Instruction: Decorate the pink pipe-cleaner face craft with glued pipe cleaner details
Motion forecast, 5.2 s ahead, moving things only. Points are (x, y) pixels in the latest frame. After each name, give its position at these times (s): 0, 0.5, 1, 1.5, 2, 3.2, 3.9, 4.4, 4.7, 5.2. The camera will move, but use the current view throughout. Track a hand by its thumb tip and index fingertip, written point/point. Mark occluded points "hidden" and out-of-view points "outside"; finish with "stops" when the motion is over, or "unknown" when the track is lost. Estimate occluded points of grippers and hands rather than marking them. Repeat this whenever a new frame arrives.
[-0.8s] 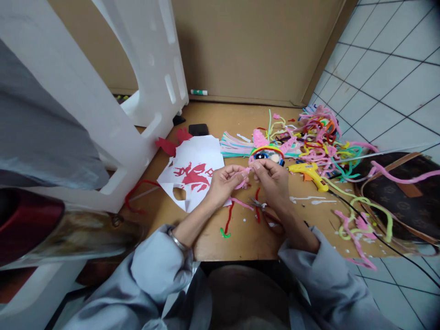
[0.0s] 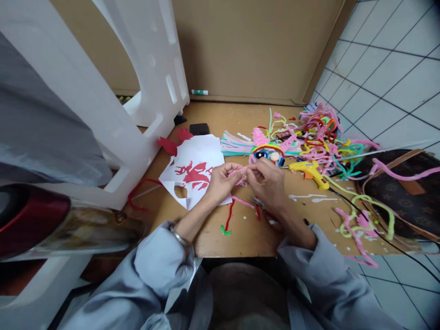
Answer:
short pink pipe cleaner: (240, 175) (240, 176) (242, 177) (245, 175) (247, 173) (237, 166) (240, 170) (240, 171) (239, 171) (236, 173)
yellow hot glue gun: (309, 171) (309, 171) (309, 171) (309, 171) (309, 171) (315, 153) (279, 151) stops
left hand: (251, 170)/(245, 174) (251, 171)/(242, 175) (251, 170)/(240, 175) (246, 169)/(244, 171) (251, 171)/(248, 175) (243, 164)/(239, 168) (245, 160)/(242, 166) (247, 163)/(247, 169) (249, 164)/(246, 168) (250, 170)/(245, 170)
right hand: (249, 168)/(245, 175) (247, 168)/(240, 172) (243, 171)/(238, 173) (253, 173)/(249, 174) (255, 174)/(250, 180) (306, 162)/(320, 159) (276, 160)/(283, 160) stops

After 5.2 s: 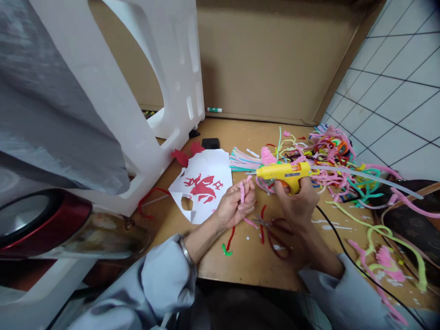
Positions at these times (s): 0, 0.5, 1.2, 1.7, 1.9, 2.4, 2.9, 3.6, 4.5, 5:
short pink pipe cleaner: (242, 192) (239, 192) (240, 191) (242, 191) (237, 189) (239, 189) (244, 191) (248, 190) (258, 193) (257, 195)
yellow hot glue gun: (285, 172) (282, 175) (290, 173) (295, 172) (331, 161) (323, 179) (309, 190) (321, 195) stops
left hand: (255, 191)/(251, 190) (254, 188)/(251, 189) (254, 189)/(251, 191) (253, 189)/(250, 191) (250, 184)/(248, 186) (245, 183)/(251, 185) (252, 186)/(252, 188) (251, 184)/(248, 189) (257, 190)/(255, 183) (258, 191)/(257, 186)
right hand: (280, 181)/(288, 182) (276, 181)/(285, 186) (281, 181)/(292, 186) (286, 178)/(297, 183) (321, 171)/(331, 170) (325, 185)/(334, 180) (318, 197)/(322, 193) (250, 194)/(245, 193) (264, 185)/(260, 189) (260, 186)/(258, 193)

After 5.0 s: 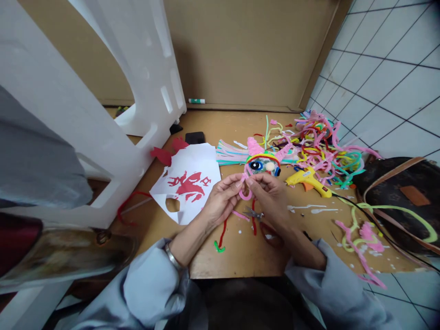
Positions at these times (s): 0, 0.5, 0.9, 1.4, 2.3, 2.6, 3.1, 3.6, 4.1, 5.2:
short pink pipe cleaner: (245, 188) (246, 189) (242, 193) (239, 196) (236, 190) (239, 190) (238, 189) (237, 190) stops
left hand: (245, 184)/(245, 178) (246, 184)/(244, 180) (241, 183)/(243, 182) (242, 183)/(240, 185) (246, 185)/(244, 192) (246, 189)/(245, 194) (250, 188)/(248, 187) (252, 189)/(245, 190) (251, 188)/(243, 189) (247, 184)/(239, 184)
right hand: (247, 179)/(246, 185) (245, 180)/(248, 188) (245, 183)/(246, 189) (242, 187)/(243, 194) (248, 185)/(244, 192) (250, 188)/(249, 196) (251, 187)/(251, 195) (248, 186)/(250, 194) (249, 185)/(249, 196) (256, 182)/(259, 194)

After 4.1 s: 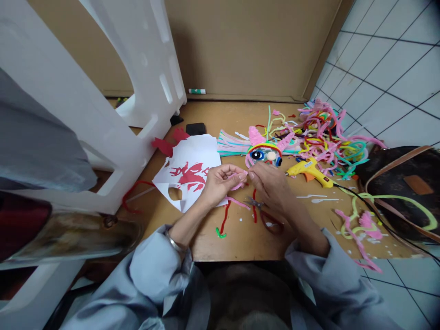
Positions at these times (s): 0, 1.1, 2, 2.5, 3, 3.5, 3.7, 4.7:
short pink pipe cleaner: (240, 181) (237, 181) (229, 171) (225, 171) (227, 171) (226, 173) stops
red-handled scissors: (264, 210) (264, 210) (263, 211) (248, 169) (247, 177) (246, 179) (246, 179) (250, 179)
left hand: (251, 176)/(244, 178) (247, 171)/(239, 172) (235, 163)/(231, 164) (229, 160)/(226, 162) (232, 161)/(230, 164) (233, 163)/(230, 166) stops
right hand: (250, 173)/(250, 185) (256, 170)/(259, 183) (272, 218)/(265, 208) (242, 172)/(240, 159) (237, 184)/(234, 170) (235, 191)/(236, 171) (236, 190)/(236, 173) (240, 187)/(238, 173)

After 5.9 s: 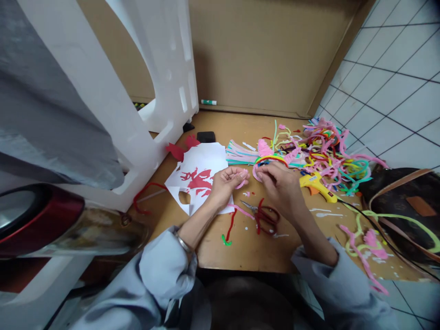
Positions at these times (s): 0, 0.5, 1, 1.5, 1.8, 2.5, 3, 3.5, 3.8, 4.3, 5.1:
short pink pipe cleaner: (242, 182) (246, 186) (253, 184) (249, 183) (255, 186) (250, 184) (240, 192) (228, 199) (238, 197) stops
short pink pipe cleaner: (245, 213) (245, 213) (245, 213) (245, 213) (245, 213) (245, 213) (245, 213) (233, 205) (226, 200) (245, 173) (241, 173)
left hand: (250, 173)/(245, 175) (259, 183)/(251, 185) (257, 181)/(253, 181) (257, 181)/(250, 183) (254, 178)/(254, 186) (246, 170)/(244, 183) (227, 161)/(228, 173) (216, 161)/(224, 156) (221, 158)/(224, 158) (246, 170)/(243, 172) (227, 158)/(222, 161)
right hand: (259, 174)/(254, 179) (256, 181)/(255, 189) (258, 181)/(263, 187) (260, 174)/(260, 184) (259, 177)/(259, 186) (259, 178)/(261, 188) (244, 187)/(247, 197) (237, 206)/(236, 207) (242, 196)/(241, 202) (249, 181)/(251, 187) (252, 182)/(249, 183)

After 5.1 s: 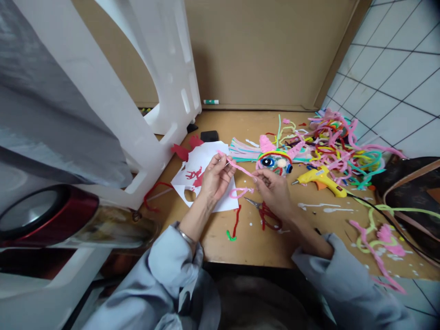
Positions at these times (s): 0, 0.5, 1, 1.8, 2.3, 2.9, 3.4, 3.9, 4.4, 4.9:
short pink pipe cleaner: (243, 170) (241, 172) (242, 175) (254, 183) (254, 184) (242, 183) (234, 171) (230, 169) (223, 164) (231, 169)
red-handled scissors: (265, 212) (265, 212) (265, 212) (265, 212) (265, 212) (265, 212) (265, 212) (269, 204) (257, 167) (255, 181)
left hand: (228, 155)/(224, 158) (221, 150)/(222, 161) (231, 157)/(230, 159) (256, 176)/(252, 179) (259, 178)/(258, 177) (258, 175)/(252, 181) (252, 168)/(249, 172) (246, 166)/(243, 171) (236, 161)/(234, 166) (242, 171)/(245, 170)
right hand: (254, 178)/(252, 179) (253, 174)/(253, 181) (256, 176)/(256, 173) (257, 173)/(259, 177) (255, 174)/(258, 176) (255, 173)/(256, 178) (265, 186)/(259, 187) (275, 214)/(264, 202) (249, 175)/(247, 154) (250, 183)/(250, 172)

